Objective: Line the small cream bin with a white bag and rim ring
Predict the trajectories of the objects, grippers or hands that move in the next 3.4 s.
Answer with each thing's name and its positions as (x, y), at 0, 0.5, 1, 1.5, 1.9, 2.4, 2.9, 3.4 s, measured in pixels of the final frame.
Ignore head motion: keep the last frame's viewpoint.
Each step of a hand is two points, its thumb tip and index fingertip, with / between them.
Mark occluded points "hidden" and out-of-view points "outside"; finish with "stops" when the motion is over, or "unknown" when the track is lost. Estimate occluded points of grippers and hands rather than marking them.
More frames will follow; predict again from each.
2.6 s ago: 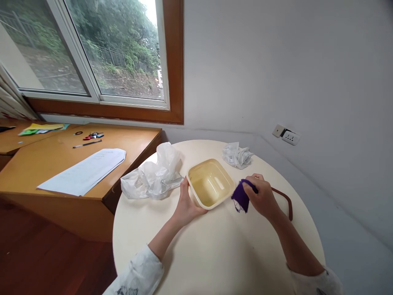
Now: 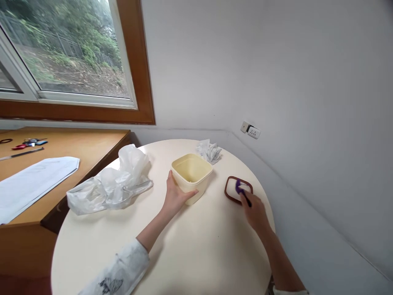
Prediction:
small cream bin: (192, 178) (215, 167) (224, 160) stops
purple cloth: (242, 191) (228, 200) (230, 202) (230, 203) (224, 208) (188, 224) (167, 250) (172, 230)
brown rim ring: (238, 190) (240, 192) (243, 193) (244, 193) (237, 196) (200, 200) (172, 220) (173, 205)
left hand: (195, 192)/(173, 168) (217, 178)/(200, 155) (223, 169)/(214, 147) unknown
right hand: (243, 196)/(239, 192) (235, 203)/(231, 196) (239, 203)/(234, 198) (238, 204)/(235, 200) (232, 208)/(229, 206) (198, 225)/(192, 222) (179, 246)/(177, 241) (178, 229)/(176, 224)

